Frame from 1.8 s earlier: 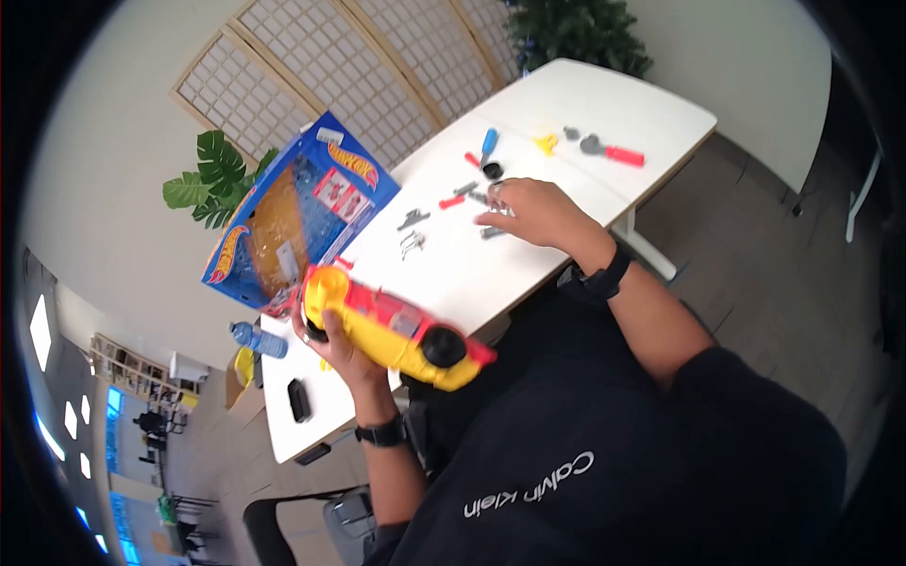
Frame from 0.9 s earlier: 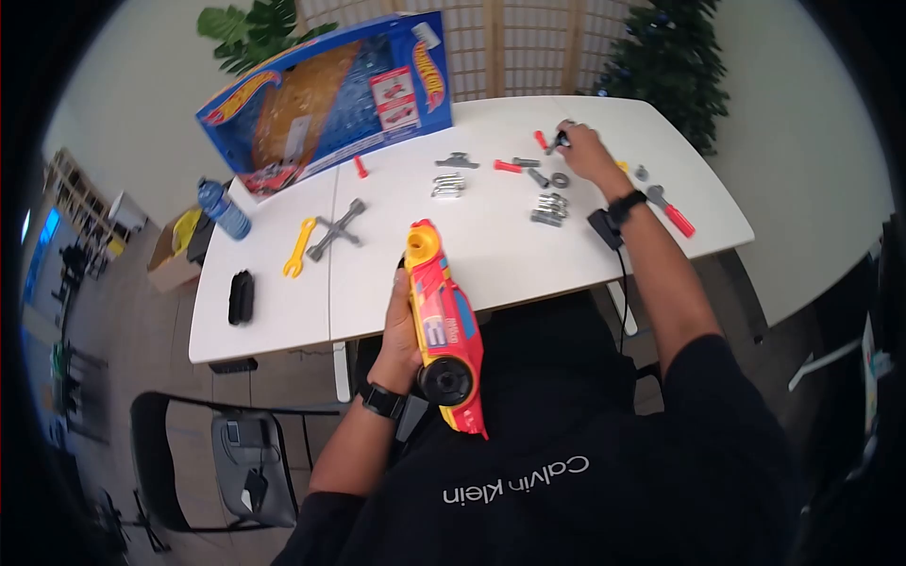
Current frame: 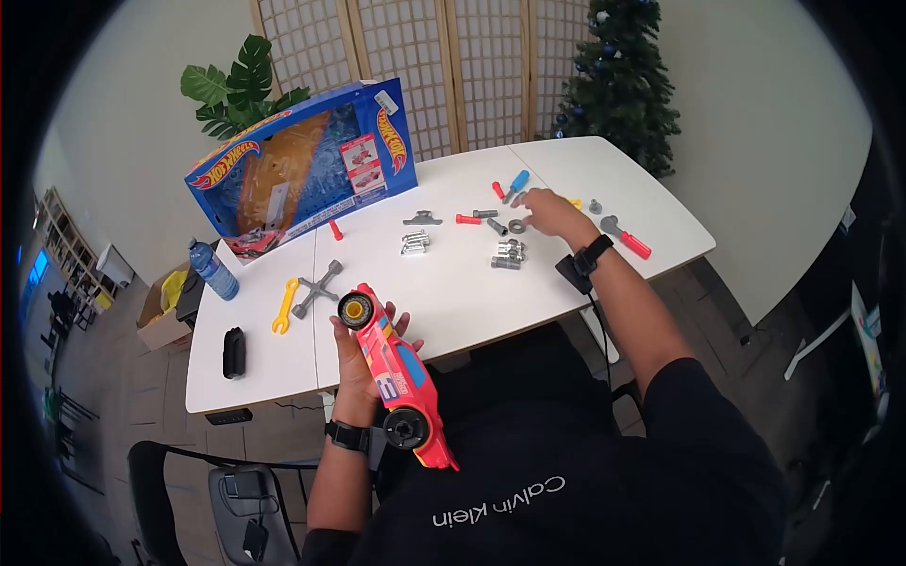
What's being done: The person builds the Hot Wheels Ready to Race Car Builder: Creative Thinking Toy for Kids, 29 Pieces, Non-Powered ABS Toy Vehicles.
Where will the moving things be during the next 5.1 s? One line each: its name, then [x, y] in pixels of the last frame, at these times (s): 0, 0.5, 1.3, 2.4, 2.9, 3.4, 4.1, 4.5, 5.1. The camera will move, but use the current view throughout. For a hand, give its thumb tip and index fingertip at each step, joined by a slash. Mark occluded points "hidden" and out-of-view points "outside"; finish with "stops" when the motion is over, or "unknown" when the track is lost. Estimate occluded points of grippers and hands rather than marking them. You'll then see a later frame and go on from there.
red and yellow toy car: [398, 375] [411, 373] [418, 381] [401, 382] [404, 376] [411, 377] stops
black toy wheel: [355, 310] [369, 303] [375, 307] [353, 316] [359, 312] [371, 310] [380, 306] [398, 303] [384, 311]
gray ring-shaped wheel rim: [517, 226] [507, 205] [370, 310] [352, 315] [360, 309] [374, 306] [386, 301] [406, 299] [394, 308]
gray toy bolt: [497, 226] [497, 226] [497, 226] [497, 226] [490, 196] [367, 310] [382, 305] [386, 308] [392, 313]
left hand: [324, 317]/[376, 298] [349, 320]/[399, 307] [356, 326]/[365, 302] [325, 330]/[371, 300] [328, 330]/[376, 300] [351, 326]/[356, 302] [361, 320]/[358, 301] [389, 322]/[366, 300] [375, 326]/[349, 303]
right hand: [523, 218]/[514, 203] [511, 215]/[511, 200] [371, 329]/[382, 294] [498, 222]/[515, 213] [496, 195]/[500, 186] [399, 299]/[375, 299] [411, 310]/[424, 293] [397, 302]/[397, 283] [417, 302]/[384, 293]

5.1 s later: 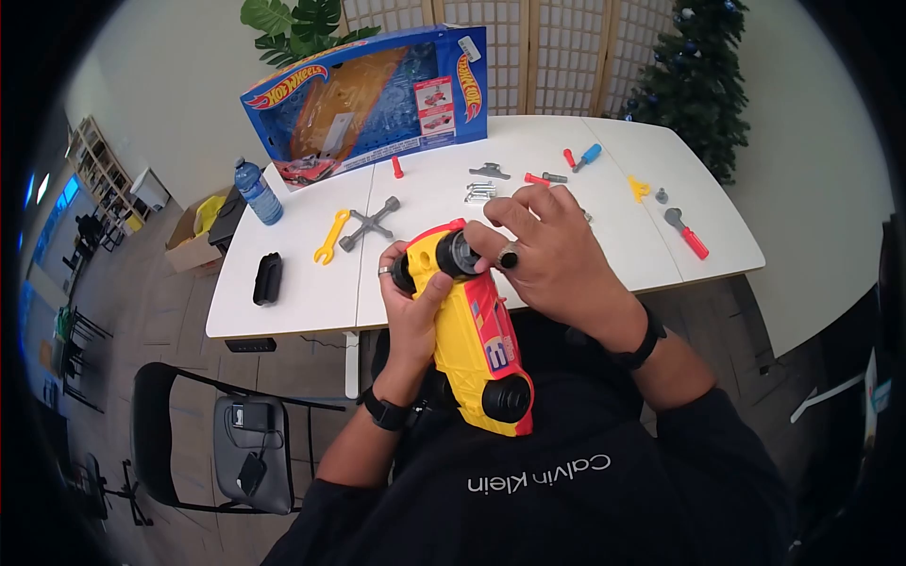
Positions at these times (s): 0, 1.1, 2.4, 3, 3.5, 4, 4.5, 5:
red and yellow toy car: [474, 328] [480, 338] [459, 310] [480, 256] [483, 259] [516, 266] [502, 216] [496, 245]
black toy wheel: [456, 253] [478, 276] [388, 271] [423, 299] [436, 297] [447, 238] [421, 254] [533, 321]
gray ring-shaped wheel rim: [466, 252] [495, 276] [388, 271] [422, 302] [436, 300] [447, 229] [412, 248] [544, 322]
gray toy bolt: [471, 255] [509, 278] [388, 270] [426, 305] [439, 302] [452, 225] [418, 246] [551, 321]
left hand: [445, 267]/[414, 240] [470, 301]/[390, 243] [328, 287]/[392, 233] [370, 241]/[411, 223] [439, 254]/[422, 234] [453, 259]/[446, 241] [450, 257]/[445, 230] [488, 301]/[492, 274]
right hand: [500, 249]/[470, 231] [530, 290]/[524, 270] [503, 347]/[477, 296] [532, 298]/[521, 213] [527, 291]/[518, 221] [559, 219]/[542, 238] [546, 193]/[542, 176] [569, 156]/[559, 180]

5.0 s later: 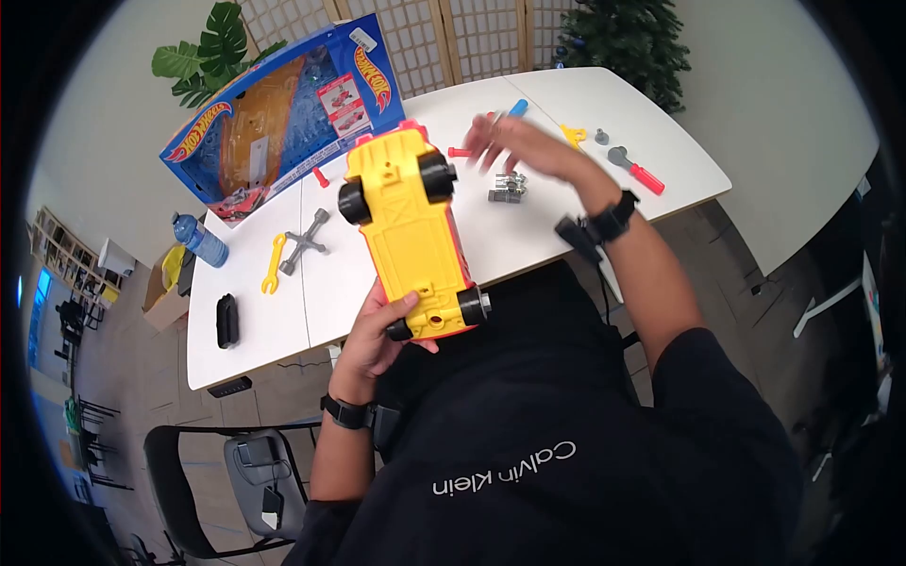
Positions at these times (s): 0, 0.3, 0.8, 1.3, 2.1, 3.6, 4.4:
red and yellow toy car: [413, 236] [386, 228] [354, 230] [328, 252] [345, 249] stops
black toy wheel: [471, 306] [459, 293] [441, 254] [403, 223] [407, 232] stops
gray ring-shaped wheel rim: [483, 304] [472, 289] [451, 248] [405, 211] [410, 221] hidden hidden
gray toy bolt: [487, 303] [476, 288] [455, 244] [405, 207] [411, 217] hidden hidden
small yellow plastic bracket: [573, 136] [553, 134] [512, 132] [401, 269] stops
short gray wide-head screw: [602, 137] [602, 137] [602, 137] [602, 137] [591, 103] [408, 266] [406, 261]
left hand: [415, 297]/[419, 266] [393, 287]/[398, 249] [385, 276]/[380, 241] [374, 270]/[364, 240] [396, 274]/[381, 245] [396, 274]/[376, 254] [379, 269]/[379, 253]
right hand: [467, 123]/[468, 150] [552, 131]/[558, 116] [508, 113]/[509, 105] [405, 256]/[420, 239] [588, 114]/[589, 97] [420, 265]/[407, 255] [417, 271]/[419, 255]

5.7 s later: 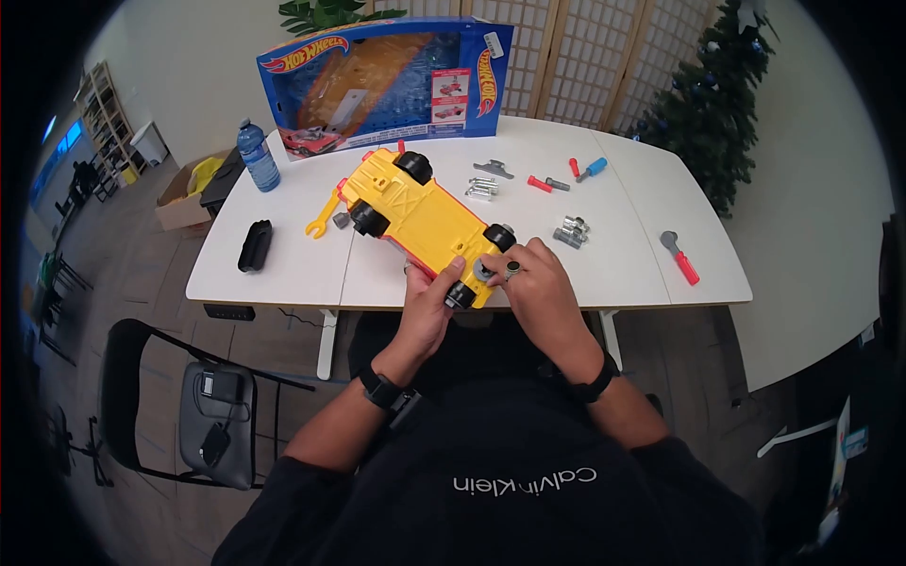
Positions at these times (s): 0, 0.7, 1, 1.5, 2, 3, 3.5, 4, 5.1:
red and yellow toy car: [423, 225] [358, 197] [440, 233] [458, 246] [461, 250] stops
black toy wheel: [498, 236] [454, 222] hidden hidden hidden hidden [397, 270] stops
gray ring-shaped wheel rim: hidden [459, 211] hidden hidden hidden hidden hidden [396, 272] [396, 272]
gray toy bolt: hidden [458, 209] hidden hidden hidden hidden hidden [394, 275] [394, 275]
small yellow plastic bracket: [483, 280] [435, 256] hidden hidden hidden hidden hidden hidden hidden
short gray wide-head screw: [484, 269] [440, 252] hidden hidden hidden hidden hidden hidden hidden
chrome toy engine block: [575, 226] [575, 226] [575, 226] [575, 226] [577, 220] [504, 249] stops
gray toy bolt: [566, 238] [566, 238] [566, 238] [566, 238] [566, 238] [566, 238] [565, 230] [517, 225] [512, 235]
left hand: [458, 256]/[445, 238] [417, 236]/[391, 205] [425, 238]/[397, 198] [424, 256]/[424, 213] [423, 258]/[439, 217] [417, 277]/[447, 221] [491, 286]/[503, 250] stops
right hand: [503, 280]/[491, 263] [502, 267]/[518, 260] [601, 215]/[614, 224] [586, 230]/[582, 208] [582, 233]/[576, 210] [506, 267]/[508, 232] [560, 237]/[561, 224] [527, 221]/[519, 206] [503, 216]/[523, 218]

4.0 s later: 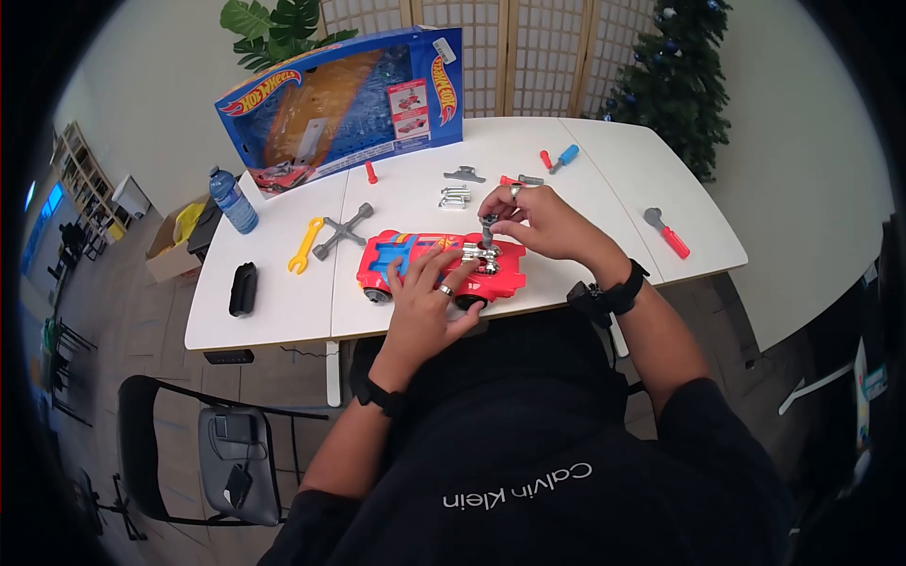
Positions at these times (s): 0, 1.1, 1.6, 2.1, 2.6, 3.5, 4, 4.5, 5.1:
gray toy bolt: [487, 231] [483, 242] [487, 245] hidden hidden hidden [491, 256] [490, 252] [489, 248]
right hand: [497, 225]/[486, 211] [470, 225]/[492, 222] [478, 240]/[483, 234] [478, 244]/[488, 236] [484, 245]/[489, 235] [495, 253]/[491, 242] [496, 245]/[484, 240] [504, 246]/[490, 238] [538, 183]/[520, 170]

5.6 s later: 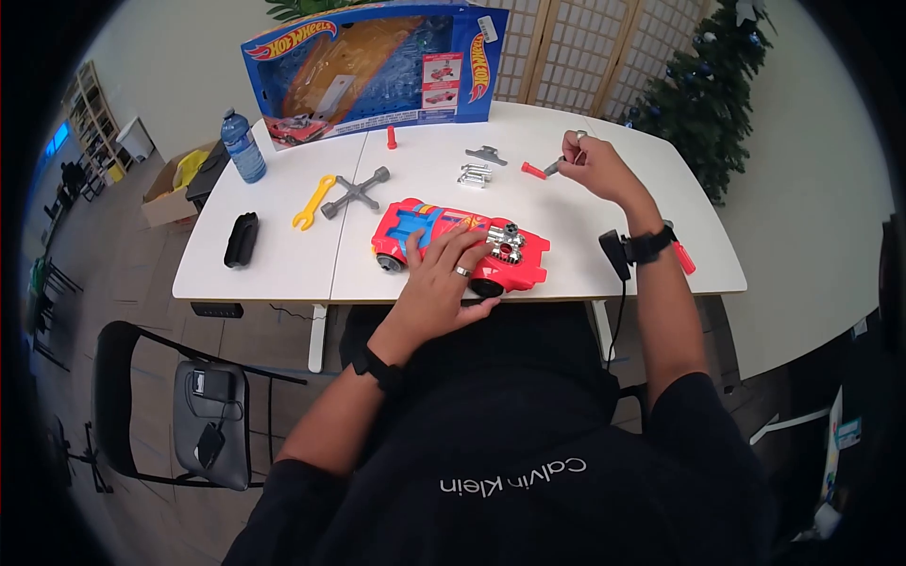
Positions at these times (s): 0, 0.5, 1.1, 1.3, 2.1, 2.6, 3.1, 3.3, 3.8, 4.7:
gray toy bolt: [553, 167] [516, 238] [510, 240] hidden hidden hidden hidden hidden hidden hidden
right hand: [563, 165]/[572, 160] [525, 237]/[511, 223] [512, 239]/[515, 226] [513, 236]/[515, 222] [510, 246]/[514, 230] [505, 250]/[511, 235] [509, 248]/[519, 242] [504, 247]/[520, 238] [523, 247]/[516, 237] [518, 245]/[517, 233]

